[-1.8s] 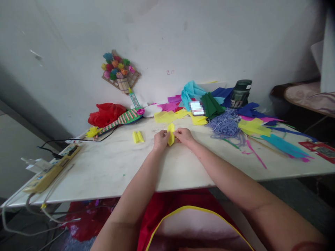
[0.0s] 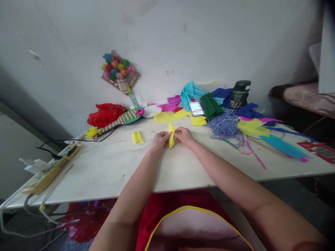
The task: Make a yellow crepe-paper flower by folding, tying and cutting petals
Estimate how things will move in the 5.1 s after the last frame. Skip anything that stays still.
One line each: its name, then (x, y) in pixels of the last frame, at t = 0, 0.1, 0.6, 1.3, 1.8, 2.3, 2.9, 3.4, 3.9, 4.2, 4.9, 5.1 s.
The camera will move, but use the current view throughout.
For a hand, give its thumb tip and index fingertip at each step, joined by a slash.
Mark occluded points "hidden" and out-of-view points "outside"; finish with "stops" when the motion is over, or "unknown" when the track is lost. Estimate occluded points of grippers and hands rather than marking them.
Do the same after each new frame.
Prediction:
right hand: (173, 134)/(175, 134) (173, 134)/(174, 134) (172, 131)/(171, 133) (174, 129)/(179, 134) (175, 128)/(177, 132) (174, 129)/(177, 133) (176, 129)/(175, 125) (175, 129)/(176, 129) (170, 134)/(173, 134) stops

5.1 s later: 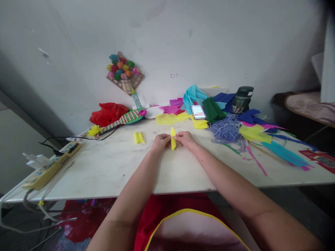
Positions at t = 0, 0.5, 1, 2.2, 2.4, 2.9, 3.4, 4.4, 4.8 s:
folded yellow crepe-paper strip: (173, 138) (173, 138) (173, 138) (174, 136) (174, 135) (176, 132) (176, 132) (178, 132) (174, 139)
left hand: (173, 136)/(173, 139) (174, 139)/(173, 138) (174, 138)/(173, 138) (175, 138)/(173, 134) (175, 138)/(173, 134) (178, 140)/(176, 132) (177, 141)/(176, 137) (173, 135)/(175, 134) (176, 136)/(173, 139)
right hand: (171, 137)/(175, 139) (173, 138)/(175, 139) (173, 136)/(174, 135) (173, 133)/(174, 136) (172, 134)/(172, 137) (174, 132)/(176, 136) (174, 133)/(176, 137) (176, 131)/(176, 134) (172, 139)/(173, 141)

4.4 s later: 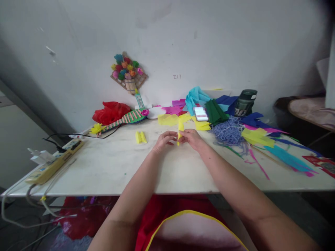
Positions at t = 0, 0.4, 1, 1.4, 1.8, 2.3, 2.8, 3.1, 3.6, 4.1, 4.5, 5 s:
folded yellow crepe-paper strip: (180, 133) (176, 139) (175, 141) (176, 138) (176, 138) (180, 134) (183, 134) (184, 132) (187, 130) (183, 130) stops
pleated yellow crepe-paper piece: (143, 137) (143, 137) (143, 137) (143, 136) (143, 135) (174, 138) (176, 139) (176, 139) (170, 130) (176, 132) (177, 135) (176, 136)
pleated yellow crepe-paper piece: (139, 137) (139, 137) (139, 137) (149, 139) (159, 140) (172, 141) (176, 146) (176, 145) (175, 141) stops
left hand: (175, 136)/(177, 134) (178, 136)/(175, 139) (171, 132)/(169, 139) (148, 132)/(148, 132) (145, 140)/(143, 135) (172, 141)/(170, 137) (176, 143)/(173, 141) (177, 146)/(175, 146) (169, 131)/(166, 133) (174, 136)/(173, 137) (173, 134)/(171, 135) (171, 138)/(173, 137)
right hand: (178, 132)/(178, 135) (174, 139)/(175, 142) (172, 140)/(175, 143) (175, 138)/(176, 141) (175, 137)/(176, 140) (179, 133)/(183, 126) (182, 131)/(181, 127) (181, 130)/(180, 128) (187, 125)/(186, 125) (180, 128)/(180, 133) (181, 132)/(181, 135) (179, 133)/(181, 136)

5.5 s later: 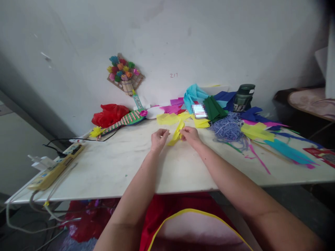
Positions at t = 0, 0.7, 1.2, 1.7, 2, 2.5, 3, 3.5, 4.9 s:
pleated yellow crepe-paper piece: (177, 132) (182, 128) (183, 127) (176, 129) (176, 130) (176, 133) (175, 134) stops
pleated yellow crepe-paper piece: (174, 140) (174, 140) (175, 135) (174, 132) (174, 134) (175, 137) (173, 140) (172, 138) hidden
left hand: (168, 132)/(168, 133) (170, 146)/(176, 139) (169, 135)/(169, 134) (167, 134)/(164, 133) (169, 135)/(165, 134) (176, 143)/(177, 133) (174, 139)/(178, 136) (172, 138)/(175, 133) (174, 137)/(176, 132)
right hand: (180, 131)/(181, 134) (185, 127)/(185, 130) (186, 126)/(187, 128) (183, 128)/(184, 129) (182, 129)/(182, 130) (180, 131)/(181, 131) (179, 132)/(180, 133) (177, 133)/(179, 134) (177, 131)/(178, 136)

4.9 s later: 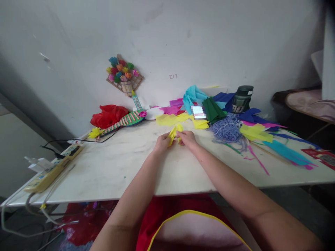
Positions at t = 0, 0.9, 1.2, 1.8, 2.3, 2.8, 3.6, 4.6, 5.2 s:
left hand: (173, 139)/(175, 133) (174, 136)/(178, 134) (170, 134)/(176, 134) (174, 138)/(176, 141) (174, 137)/(172, 139) (174, 137)/(172, 139) (176, 138)/(175, 142) (176, 137)/(172, 143) (175, 138)/(170, 145)

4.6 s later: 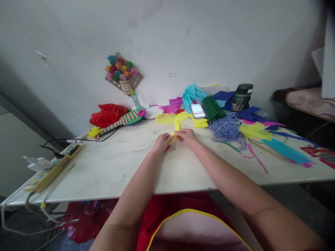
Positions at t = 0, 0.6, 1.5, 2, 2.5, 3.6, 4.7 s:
folded yellow crepe-paper strip: (177, 128) (179, 127) (177, 130) (177, 130) (175, 131) (173, 134) (173, 134)
pleated yellow crepe-paper piece: (173, 139) (173, 136) (167, 130) (167, 131) (168, 131) (171, 134) hidden
left hand: (175, 135)/(172, 142) (175, 136)/(169, 144) (169, 131)/(167, 134) (168, 132)/(166, 134) (168, 132)/(166, 134) (171, 135)/(170, 136) (173, 135)/(172, 136)
right hand: (174, 131)/(177, 136) (176, 130)/(177, 133) (175, 131)/(176, 133) (176, 132)/(179, 123) (174, 134)/(176, 134) (172, 135)/(173, 134) (173, 134)/(174, 132)

